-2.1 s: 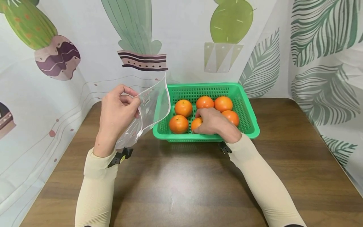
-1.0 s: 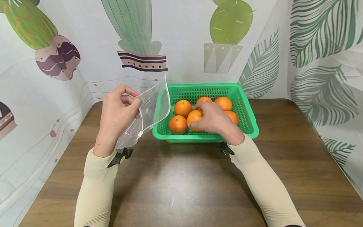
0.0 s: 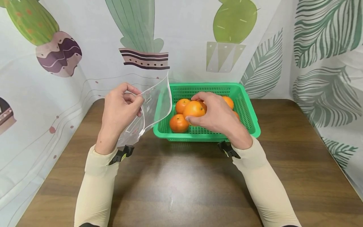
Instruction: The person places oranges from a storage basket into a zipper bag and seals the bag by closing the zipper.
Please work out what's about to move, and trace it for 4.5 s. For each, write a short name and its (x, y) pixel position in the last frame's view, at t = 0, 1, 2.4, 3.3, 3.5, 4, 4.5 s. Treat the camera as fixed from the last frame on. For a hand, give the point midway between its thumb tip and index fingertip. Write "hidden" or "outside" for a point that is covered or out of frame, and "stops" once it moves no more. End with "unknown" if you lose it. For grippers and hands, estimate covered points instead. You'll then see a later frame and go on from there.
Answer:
orange: (195, 112) (192, 107) (173, 102) (161, 103) (160, 104) (160, 106) (159, 109)
right hand: (191, 110) (188, 105) (170, 98) (155, 101) (155, 103) (155, 105) (154, 107)

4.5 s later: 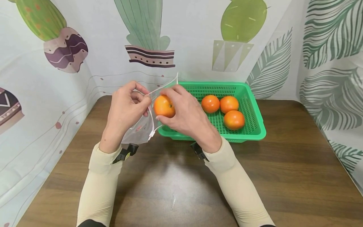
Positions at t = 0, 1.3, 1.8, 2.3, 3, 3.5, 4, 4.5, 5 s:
orange: (164, 107) (161, 109) (157, 108) (156, 108) (154, 108) (146, 118) (137, 122) stops
left hand: (148, 96) (147, 96) (144, 94) (142, 92) (141, 91) (140, 91) (138, 90) (137, 88) (134, 86)
right hand: (160, 106) (163, 108) (165, 105) (176, 100) (189, 103) (185, 109) (182, 114) (177, 123) (178, 123)

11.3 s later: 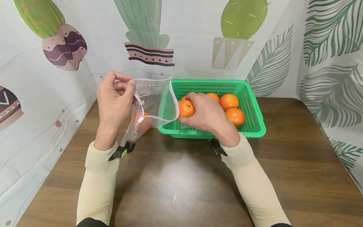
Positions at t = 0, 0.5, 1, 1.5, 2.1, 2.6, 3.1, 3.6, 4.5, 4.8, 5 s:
orange: (186, 108) (187, 108) (187, 108) (186, 107) (183, 106) (181, 105) (174, 104) (168, 104) (161, 107) (157, 112) (147, 118)
right hand: (185, 112) (185, 110) (186, 109) (184, 107) (181, 105) (178, 104) (171, 104) (166, 103) (159, 106) stops

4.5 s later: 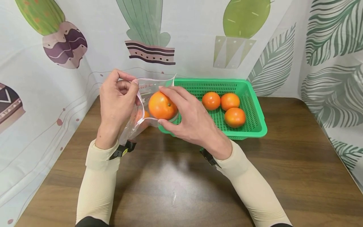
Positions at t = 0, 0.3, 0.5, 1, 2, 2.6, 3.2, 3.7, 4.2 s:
orange: (162, 106) (158, 111) (148, 117) (147, 124) (147, 125) (147, 125) (147, 126) (146, 126) (139, 127)
right hand: (160, 105) (160, 105) (161, 104) (165, 104) (179, 103) (193, 106) (209, 109) (221, 111) (229, 114)

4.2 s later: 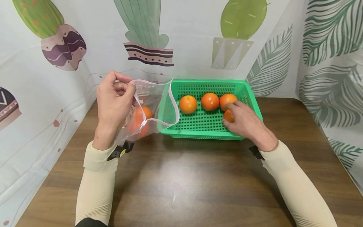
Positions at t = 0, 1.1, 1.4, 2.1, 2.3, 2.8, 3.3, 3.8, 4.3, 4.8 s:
orange: (138, 128) (129, 129) stops
orange: (233, 117) (228, 123) (228, 121) (228, 118) (227, 116) (224, 111) (220, 110) (214, 109) (210, 108) (203, 105)
right hand: (227, 115) (224, 123) (226, 123) (228, 115) (229, 112) (225, 111) (220, 110) (214, 108) (210, 108) (203, 105)

